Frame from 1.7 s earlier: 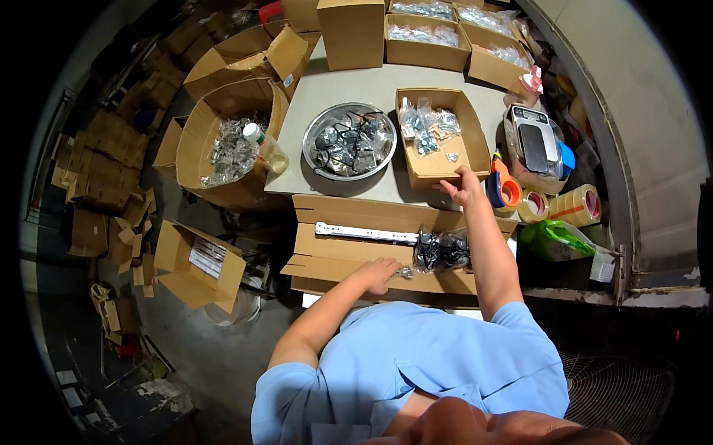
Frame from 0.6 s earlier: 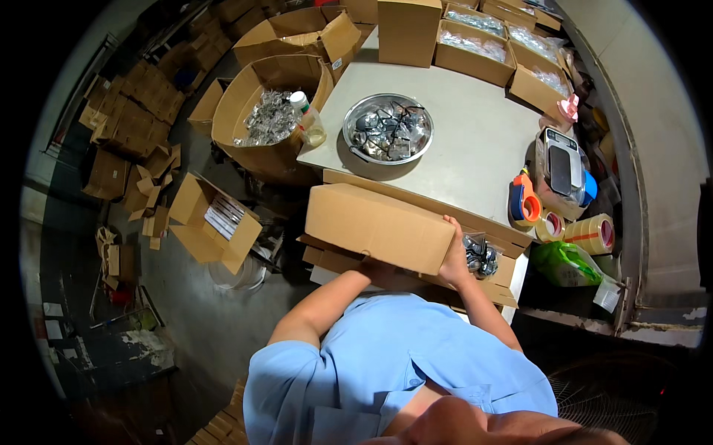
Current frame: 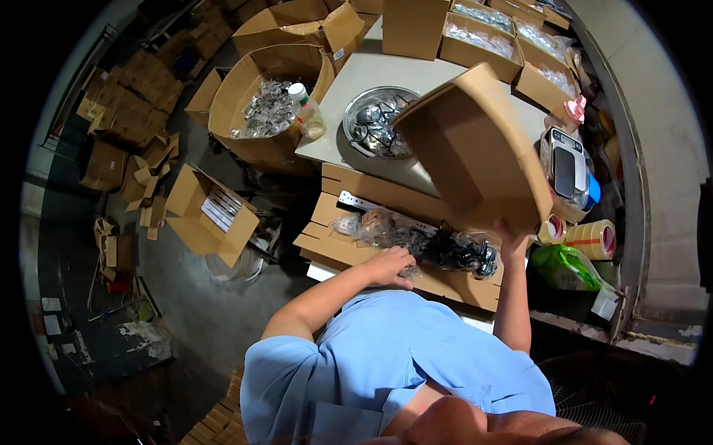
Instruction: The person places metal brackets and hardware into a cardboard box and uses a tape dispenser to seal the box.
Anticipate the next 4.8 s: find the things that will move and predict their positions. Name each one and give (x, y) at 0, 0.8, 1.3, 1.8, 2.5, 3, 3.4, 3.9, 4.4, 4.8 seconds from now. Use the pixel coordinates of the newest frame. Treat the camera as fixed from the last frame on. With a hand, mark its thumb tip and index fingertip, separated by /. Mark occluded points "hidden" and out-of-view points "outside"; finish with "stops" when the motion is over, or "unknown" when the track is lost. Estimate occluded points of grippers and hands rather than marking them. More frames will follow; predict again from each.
shallow cardboard tray: (474, 150) (488, 131) stops
long cardboard box: (396, 247) (396, 247) (396, 247) (410, 252) (418, 242) stops
orange and blue tape dispenser: (527, 205) (527, 205) (527, 205) (527, 205) (527, 205) (530, 201) (506, 241) (473, 279) (460, 314) (449, 303)
left hand: (409, 288)/(411, 263) (398, 230)/(384, 216) (419, 268)/(423, 232) (375, 282)/(408, 250) (404, 236)/(410, 215) (438, 273)/(459, 254) (449, 276)/(465, 258) (449, 277)/(466, 259) (468, 283)/(482, 262) (402, 267)/(416, 252)
right hand: (496, 221)/(506, 209) (405, 231)/(409, 225) (453, 228)/(458, 224) (451, 249)/(472, 220) (447, 252)/(457, 243) (509, 218)/(516, 205) (512, 240)/(514, 225) (478, 275)/(481, 268) (467, 305)/(470, 299) (461, 307)/(468, 293)

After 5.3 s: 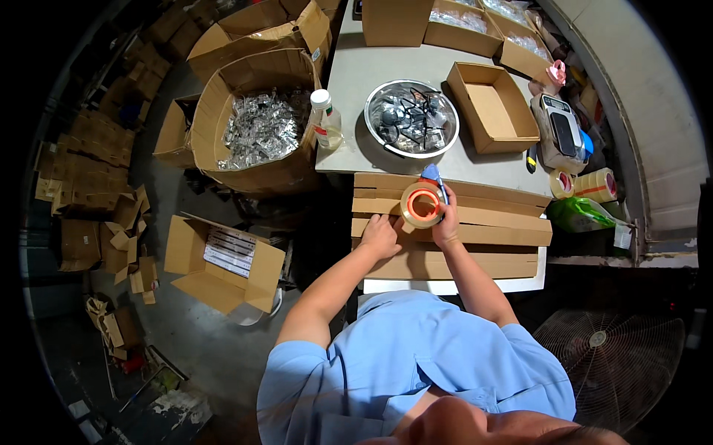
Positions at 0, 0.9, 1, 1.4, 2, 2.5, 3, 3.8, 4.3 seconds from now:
long cardboard box: (451, 221) (451, 229) (451, 228) (450, 227) (423, 237) (413, 243) (417, 236) (414, 241) (418, 236)
orange and blue tape dispenser: (424, 200) (430, 244) (426, 282) (459, 256) (479, 242) (479, 242) (479, 242) (373, 241) (408, 245)
left hand: (397, 248)/(392, 224) (403, 246)/(413, 223) (402, 246)/(412, 222) (428, 244)/(436, 215) (406, 262)/(411, 235) (377, 239)/(354, 248) (373, 239)/(362, 241) (340, 233)/(354, 234) (343, 232)/(359, 238)
right hand: (441, 203)/(441, 184) (429, 237)/(431, 228) (427, 270)/(426, 257) (459, 251)/(461, 240) (435, 221)/(432, 207) (360, 240)/(352, 238) (413, 223)/(415, 205) (396, 248)/(376, 229) (433, 250)/(412, 232)

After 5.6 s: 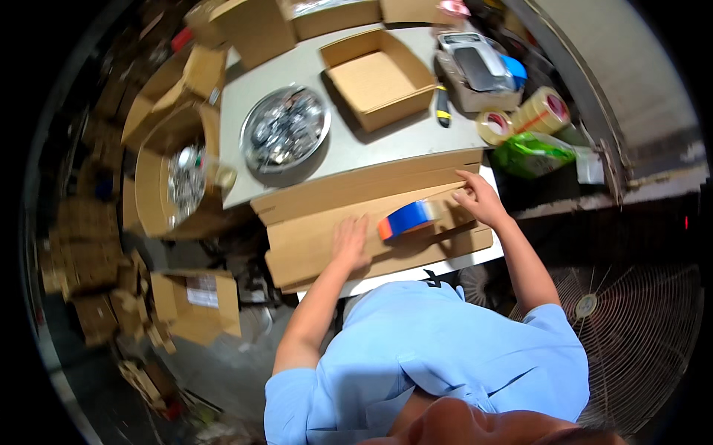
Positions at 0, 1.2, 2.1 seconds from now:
long cardboard box: (377, 236) (383, 249) (379, 251)
orange and blue tape dispenser: (407, 219) (407, 219) (488, 203)
left hand: (368, 255)/(365, 216) (422, 237)/(421, 223) (426, 224)/(423, 229)
right hand: (456, 197)/(460, 172) (417, 245)/(425, 245) (479, 217)/(489, 216)

